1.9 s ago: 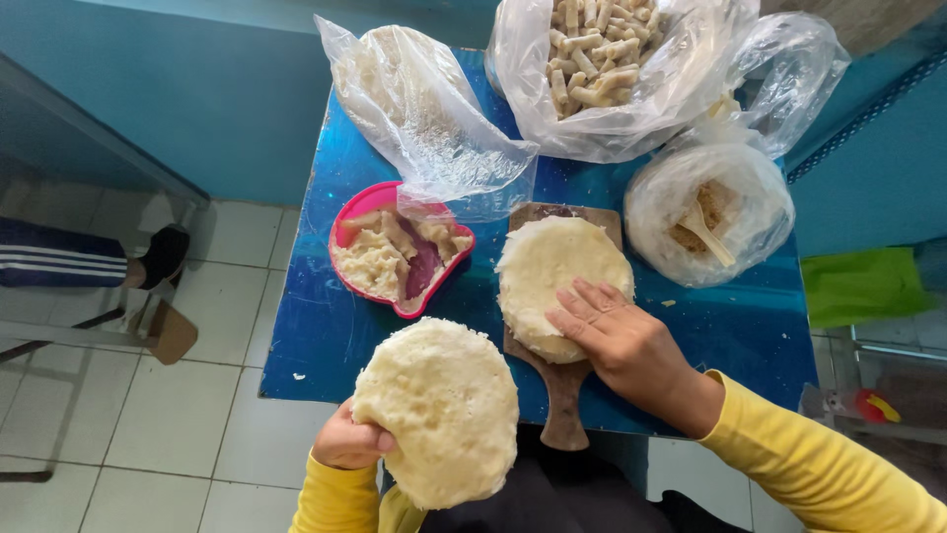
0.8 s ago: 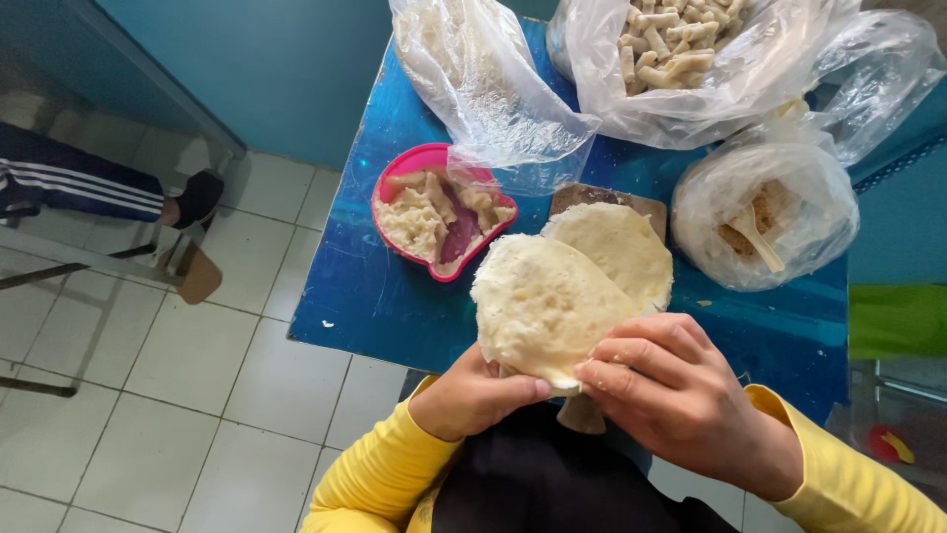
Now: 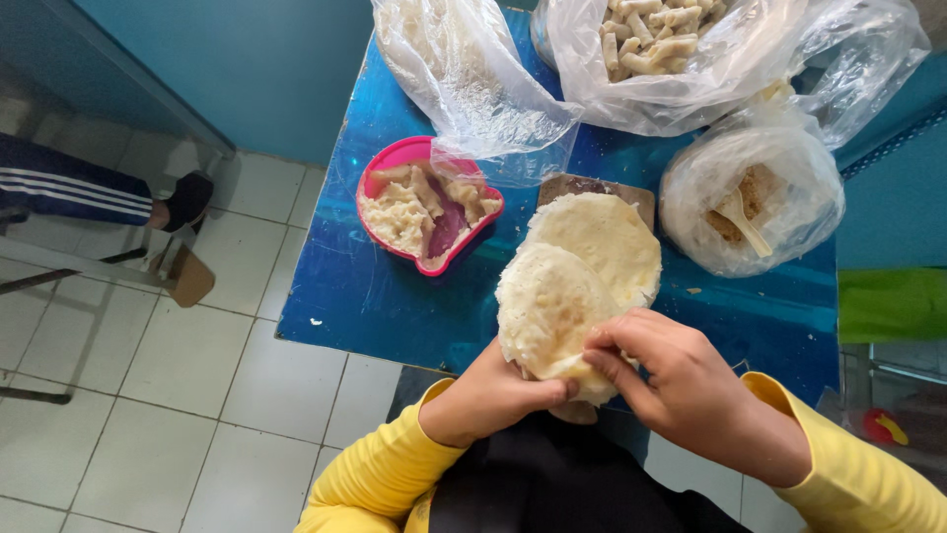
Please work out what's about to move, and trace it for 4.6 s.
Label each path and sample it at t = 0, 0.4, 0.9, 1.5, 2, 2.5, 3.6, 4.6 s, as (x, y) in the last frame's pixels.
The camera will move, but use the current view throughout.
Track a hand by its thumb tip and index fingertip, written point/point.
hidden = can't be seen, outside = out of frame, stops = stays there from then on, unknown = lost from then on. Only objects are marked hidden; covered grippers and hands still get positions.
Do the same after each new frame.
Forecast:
stack of round pastry wrappers: (556, 320) (563, 332) (556, 344) (532, 367) (461, 373) (470, 342) (526, 307) (537, 321)
single thin pastry wrapper: hidden (570, 313) (561, 314) (628, 320) (704, 192) (591, 259) (597, 254) (597, 254)
left hand: (576, 389)/(587, 315) (569, 393)/(584, 323) (570, 376)/(582, 309) (515, 389)/(540, 327) (434, 399)/(449, 347) (447, 368)/(456, 317) (507, 309)/(531, 286) (512, 347)/(547, 305)
right hand: (591, 363)/(596, 351) (601, 321)/(603, 312) (553, 426)/(550, 296) (672, 274)/(613, 276) (684, 225)/(687, 189) (586, 304)/(550, 257) (574, 374)/(559, 355) (594, 333)/(594, 329)

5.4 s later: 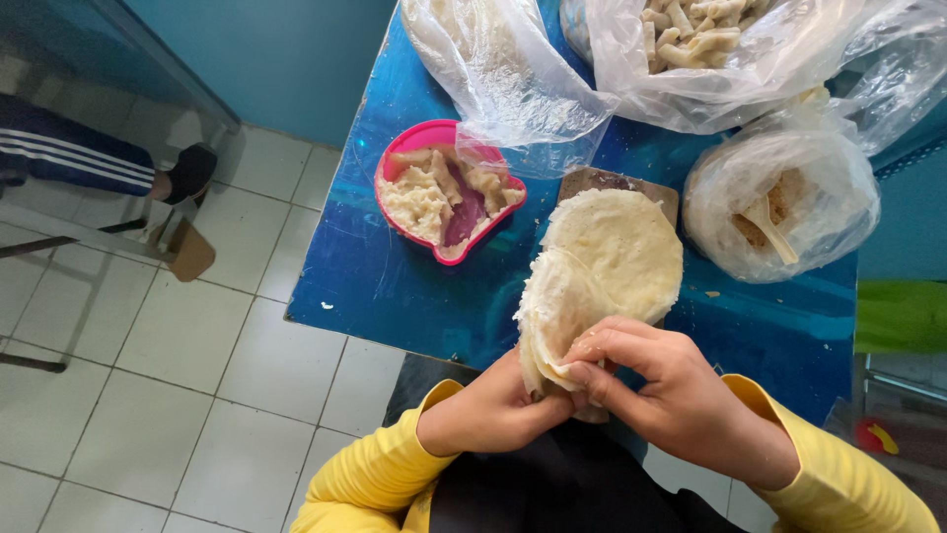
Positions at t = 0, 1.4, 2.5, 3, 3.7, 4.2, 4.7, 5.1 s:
stack of round pastry wrappers: (559, 326) (551, 321) (539, 322) (539, 327) (528, 322) (507, 309) (532, 317) (542, 324)
left hand: (573, 401)/(604, 373) (529, 362)/(534, 303) (543, 364)/(555, 327) (545, 427)/(535, 334) (525, 395)/(520, 341) (465, 339)/(472, 325) (487, 359)/(490, 339) (516, 375)/(508, 352)
right hand: (577, 378)/(572, 364) (631, 324)/(586, 280) (580, 401)/(566, 348) (558, 377)/(563, 351) (533, 360)/(543, 348) (554, 344)/(553, 337) (561, 342)/(550, 309) (603, 356)/(566, 292)

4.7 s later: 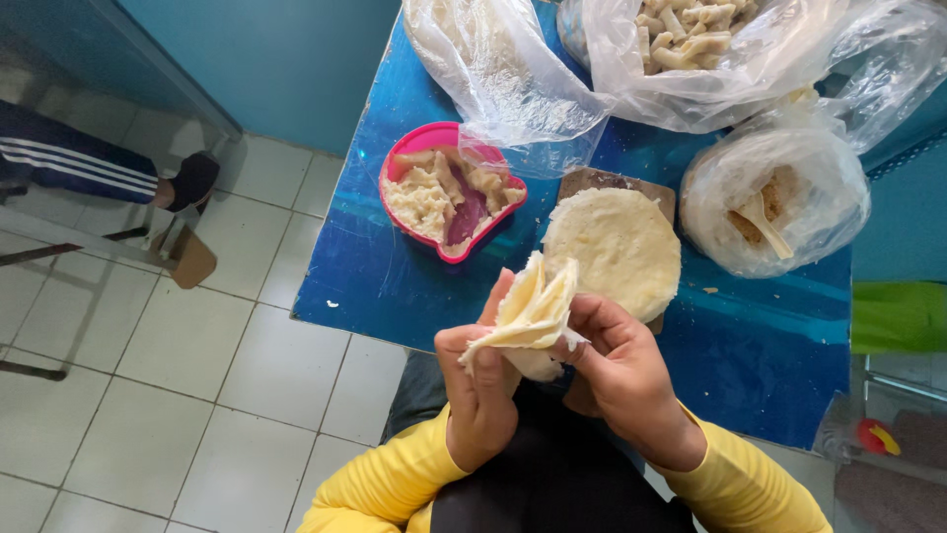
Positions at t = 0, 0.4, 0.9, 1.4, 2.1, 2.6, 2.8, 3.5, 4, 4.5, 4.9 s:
stack of round pastry wrappers: (533, 314) (542, 319) (589, 330) (608, 289) (638, 284) (618, 319) (654, 288) (519, 72) (493, 9) hidden hidden
clear plastic bag of wrappers: (497, 68) (497, 68) (497, 68) (497, 68) (497, 68) (497, 68) (497, 68) (468, 2) outside outside (486, 20)
left hand: (488, 353)/(491, 334) (516, 368)/(509, 346) (555, 357)/(543, 334) (562, 304)/(556, 290) (558, 324)/(545, 291) (583, 322)/(583, 266) (541, 190)/(522, 117) (476, 3)/(476, 19) (504, 41)/outside (493, 54)/(506, 1) (536, 93)/(522, 102)
right hand: (561, 338)/(550, 307) (602, 350)/(565, 290) (661, 299)/(606, 280) (690, 307)/(639, 260) (737, 283)/(674, 240) (690, 331)/(628, 281) (685, 293)/(663, 262) (523, 80)/(510, 56) outside outside (588, 145)/(561, 110)

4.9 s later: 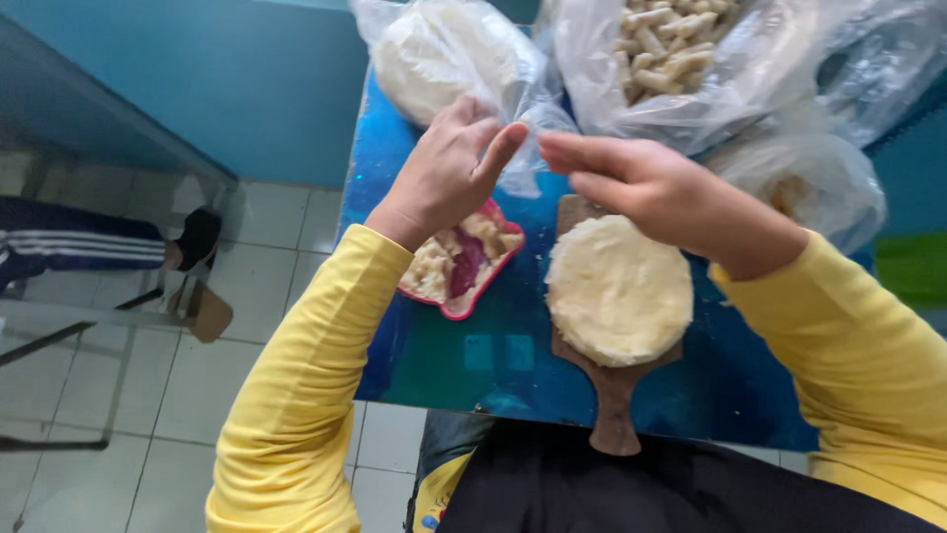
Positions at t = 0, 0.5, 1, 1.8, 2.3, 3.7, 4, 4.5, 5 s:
clear plastic bag of wrappers: (456, 71) (437, 68) (455, 65) (458, 76) stops
metal kitchen knife: hidden hidden hidden outside (651, 307) (633, 303) (626, 293) (639, 313) (625, 296)
left hand: (518, 134)/(506, 140) (488, 138)/(481, 123) (508, 138)/(513, 127) (586, 354)/(612, 314) (576, 377)/(600, 334) (605, 271)/(615, 268) (581, 289)/(608, 270) (578, 278)/(614, 268) (595, 259)/(622, 254)
right hand: (578, 182)/(546, 148) (876, 190)/(881, 189) (788, 189)/(795, 159) (940, 384)/(921, 389) (676, 352)/(682, 327) (645, 349)/(645, 295) (638, 331)/(635, 272) (664, 366)/(659, 313) (641, 339)/(641, 291)

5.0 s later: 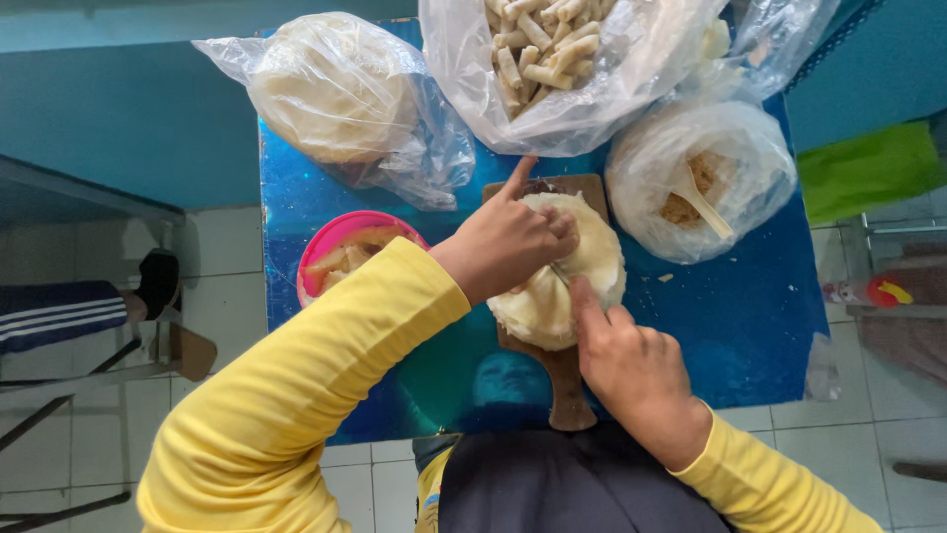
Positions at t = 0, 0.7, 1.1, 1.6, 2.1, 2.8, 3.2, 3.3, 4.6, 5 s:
metal kitchen knife: (567, 281) (591, 313) (591, 313) (595, 318) (585, 302) (611, 333) (615, 334) (612, 330) (678, 359) (643, 334)
left hand: (534, 247)/(559, 237) (533, 240)/(559, 232) (531, 232)/(561, 223) (528, 233)/(563, 221) (524, 230)/(561, 217) (514, 239)/(563, 217) (521, 285)/(508, 226) (517, 303)/(467, 249) (512, 269)/(497, 259) (497, 269)/(486, 254)
right hand: (588, 320)/(580, 274) (619, 359)/(611, 316) (622, 364)/(616, 319) (617, 360)/(614, 318) (599, 340)/(596, 298) (633, 378)/(628, 339) (643, 386)/(641, 347) (639, 384)/(638, 342) (683, 402)/(686, 359) (647, 372)/(647, 330)

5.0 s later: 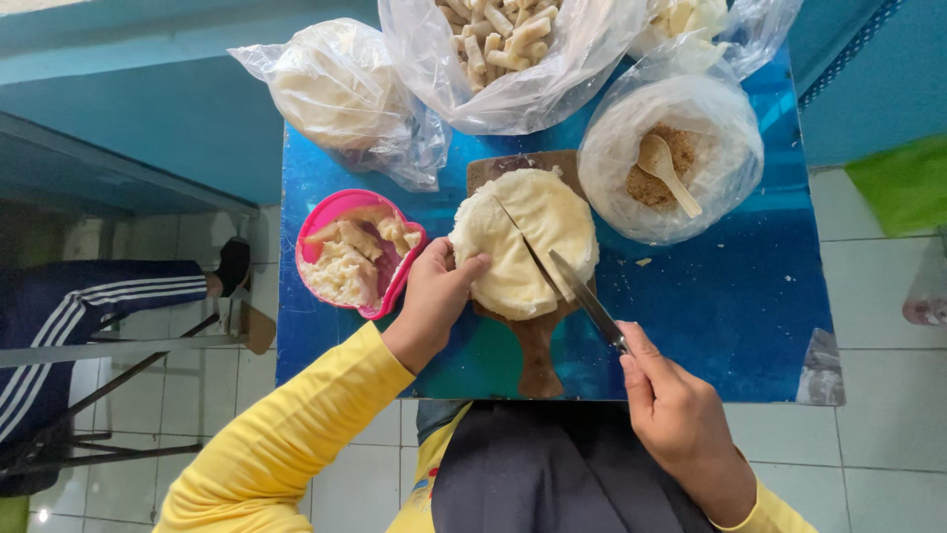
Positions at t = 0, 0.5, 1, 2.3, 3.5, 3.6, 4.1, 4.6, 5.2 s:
pile of pastry wrappers: (524, 243) (523, 245) (528, 246) (526, 248) (556, 367) (568, 348) (571, 216) (573, 230) (571, 225)
metal kitchen knife: (598, 312) (584, 299) (539, 268) (560, 287) (721, 349) stops
left hand: (485, 253)/(480, 240) (475, 251)/(481, 251) (477, 256)/(482, 256) (477, 257)/(480, 256) (548, 383)/(566, 322) (544, 359)/(555, 304) (548, 173)/(543, 135) (554, 184)/(555, 165) (562, 213)/(531, 187)
right hand: (623, 359)/(624, 317) (620, 358)/(616, 308) (564, 303)/(554, 248) (597, 356)/(582, 298) (589, 372)/(581, 322) (607, 340)/(596, 310) (596, 252)/(619, 210) (595, 265)/(625, 222) (591, 279)/(633, 224)

